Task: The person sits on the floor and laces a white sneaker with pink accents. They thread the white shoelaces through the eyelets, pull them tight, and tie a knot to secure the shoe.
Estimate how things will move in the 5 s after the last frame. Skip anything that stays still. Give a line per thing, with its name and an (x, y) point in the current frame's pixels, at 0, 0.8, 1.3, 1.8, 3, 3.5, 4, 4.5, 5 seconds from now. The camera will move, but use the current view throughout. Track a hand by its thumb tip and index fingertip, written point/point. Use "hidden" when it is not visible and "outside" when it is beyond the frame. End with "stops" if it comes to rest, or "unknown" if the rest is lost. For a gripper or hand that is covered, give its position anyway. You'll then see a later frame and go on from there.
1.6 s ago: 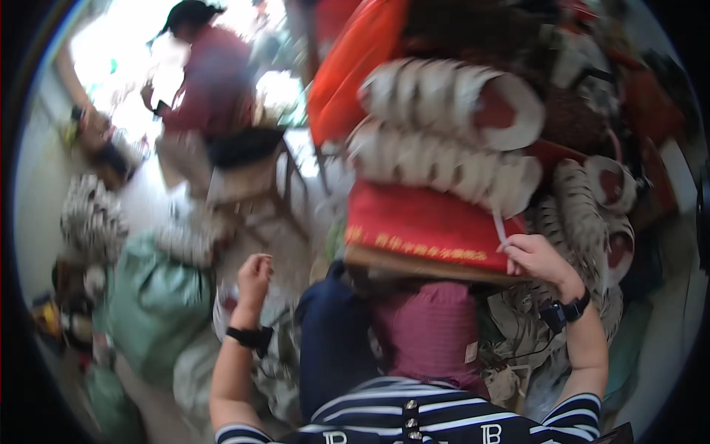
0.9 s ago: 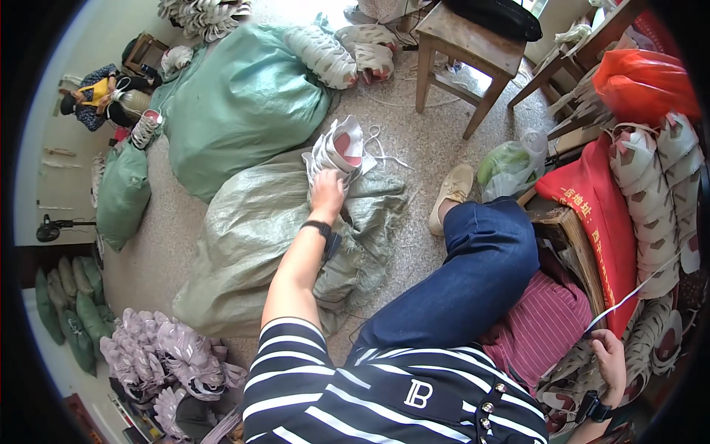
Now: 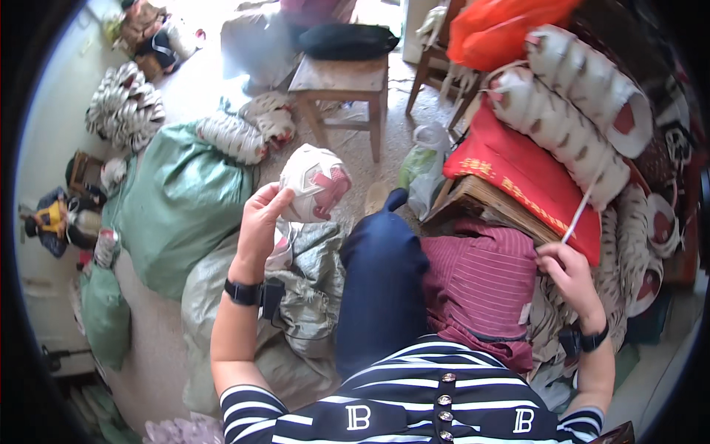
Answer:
white sneaker with pink accents: (312, 181) (485, 285) (535, 294) (526, 305) (507, 286) (534, 293) stops
second white sneaker with pink accents: hidden (532, 281) (475, 271) hidden hidden hidden (486, 262) stops
white shoelace: hidden hidden hidden hidden (520, 346) (556, 325) (549, 318) (549, 316) (525, 316)
left hand: (289, 194)/(296, 192) (467, 231)/(486, 248) (462, 248)/(461, 239) (539, 276)/(541, 236) (519, 261)/(521, 234) (540, 330)/(541, 324) (526, 317)/(538, 300) (519, 316)/(514, 317) (522, 324)/(514, 323)
right hand: (547, 266)/(544, 259) (546, 267)/(526, 253) (580, 257)/(564, 256) (559, 265)/(552, 248) (521, 354)/(519, 355) (573, 331)/(569, 329) (567, 322)/(564, 321) (581, 321)/(580, 318) (534, 325)/(531, 315)

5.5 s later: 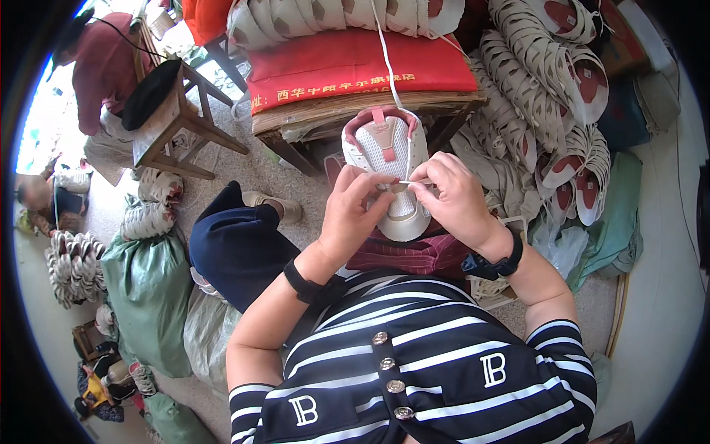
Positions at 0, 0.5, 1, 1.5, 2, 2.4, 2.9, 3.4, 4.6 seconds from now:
white shoelace: (404, 183) (401, 184) (407, 181) (395, 187) (377, 183) (358, 196) (385, 187) stops
left hand: (389, 198)/(391, 180) (391, 200)/(393, 183) (392, 200)/(389, 183) (390, 199)/(384, 184) (308, 185)/(309, 181) (140, 282)/(145, 281) (199, 209)/(205, 200) (342, 177)/(353, 178) (380, 191)/(368, 194)
right hand: (417, 186)/(423, 180) (415, 192)/(417, 187) (412, 181)/(420, 175) (404, 193)/(404, 181) (415, 190)/(418, 182) (458, 204)/(462, 200) (545, 197)/(544, 191) (491, 166)/(492, 155) (413, 187)/(413, 179)

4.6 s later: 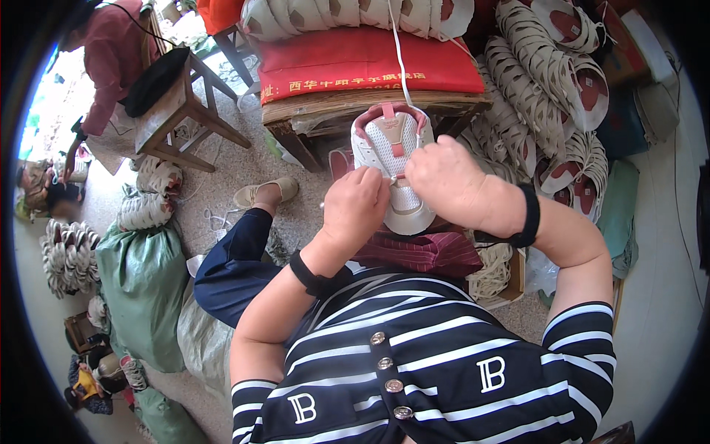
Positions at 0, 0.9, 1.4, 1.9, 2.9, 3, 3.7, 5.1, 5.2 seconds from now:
white sneaker with pink accents: (394, 164) (397, 170) (400, 169) (403, 174) (409, 185) (410, 184) (405, 168) (384, 151) (384, 151)
white shoelace: (397, 181) (397, 176) (398, 174) (397, 173) (414, 170) (416, 169) (389, 176) (466, 120) (443, 102)
left hand: (387, 185)/(376, 188) (382, 180)/(375, 172) (385, 158)/(379, 160) (398, 124)/(390, 119) (410, 132)/(408, 126) (414, 126)/(413, 120) (391, 133)/(394, 126) (425, 199)/(431, 209) (413, 187)/(428, 209)
right hand: (420, 182)/(420, 175) (427, 176)/(411, 155) (428, 178)/(415, 153) (432, 176)/(425, 155) (431, 174)/(428, 160) (432, 174)/(429, 160) (420, 158)/(426, 151) unknown

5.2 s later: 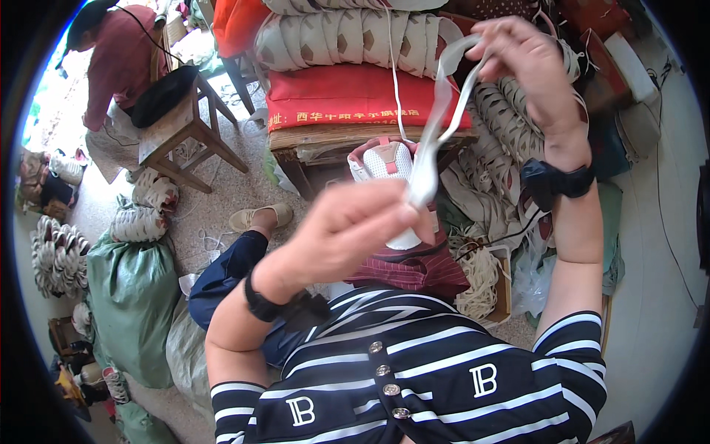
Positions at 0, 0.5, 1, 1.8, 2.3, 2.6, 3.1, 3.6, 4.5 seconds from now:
white sneaker with pink accents: (388, 175) (388, 175) (388, 175) (391, 188) (394, 194) stops
white shoelace: (435, 139) (372, 176) (386, 201) (388, 195) (389, 160) (392, 137) (349, 151) (387, 200) (391, 203)
left hand: (411, 209)/(422, 228) (330, 164)/(347, 175) (371, 213)/(364, 216) (327, 94)/(323, 126) (288, 9)/(345, 46) (315, 2)/(311, 85) (176, 67)/(220, 75) (185, 188)/(186, 190) (352, 191)/(366, 204)
right hand: (489, 35)/(473, 30) (411, 221)/(412, 211) (434, 210)/(439, 224) (411, 257)/(399, 244) (412, 259)/(404, 240) (413, 236)/(413, 230) (391, 136)/(377, 148) (540, 160)/(534, 162) (420, 188)/(417, 204)

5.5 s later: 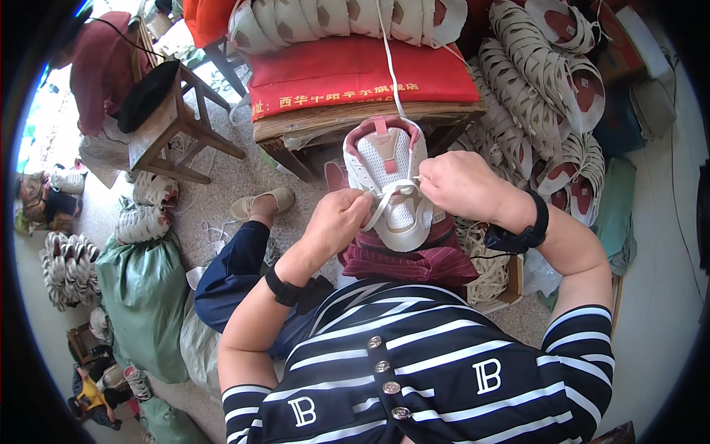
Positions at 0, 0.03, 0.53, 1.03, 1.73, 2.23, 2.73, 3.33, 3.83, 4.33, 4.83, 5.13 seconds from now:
white sneaker with pink accents: (389, 183) (389, 184) (387, 182) (391, 185) (394, 183) (398, 195) (395, 188) stops
white shoelace: (393, 191) (392, 191) (392, 191) (392, 187) (394, 186) (384, 184) (386, 178) (399, 177) (391, 173) (392, 180) (400, 177) (401, 171)
left hand: (365, 197)/(360, 219) (365, 197)/(361, 219) (371, 197)/(364, 208) (355, 188)/(365, 169) (377, 183)/(368, 180) (385, 147)/(394, 160) (352, 143)/(360, 146) (368, 168)/(373, 173) (235, 156)/(235, 150) (369, 193)/(368, 185) (372, 185)/(370, 178) (356, 189)/(349, 173)
right hand: (425, 182)/(435, 185) (423, 184)/(434, 186) (414, 194)/(422, 187) (430, 176)/(417, 159) (414, 178)/(420, 170) (400, 168)/(405, 177) (371, 119)/(367, 146) (411, 104)/(394, 112) (519, 84)/(513, 71) (403, 164)/(407, 152) (421, 158)/(420, 154) (472, 118)/(470, 110)

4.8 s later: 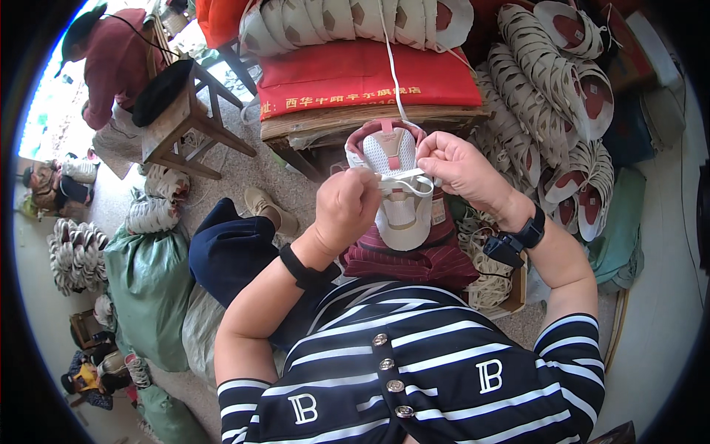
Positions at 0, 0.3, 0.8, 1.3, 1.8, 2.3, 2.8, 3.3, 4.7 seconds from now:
white shoelace: (399, 179) (401, 172) (393, 175) (387, 180) (371, 173) (373, 178) (384, 181) (383, 178) (392, 182)
left hand: (372, 185)/(370, 179) (357, 189)/(350, 173) (359, 173)/(356, 172) (352, 171)/(352, 172) (282, 154)/(279, 147) (304, 184)/(305, 178) (271, 179)/(278, 194) (169, 188)/(172, 183) (361, 183)/(357, 188)
right hand: (420, 160)/(420, 156) (472, 121)/(470, 114) (425, 171)/(439, 169) (417, 195)/(418, 181) (415, 179)/(411, 169) (403, 171)/(405, 159) (451, 159)/(451, 155) (543, 131)/(537, 122) (421, 172)/(425, 169)

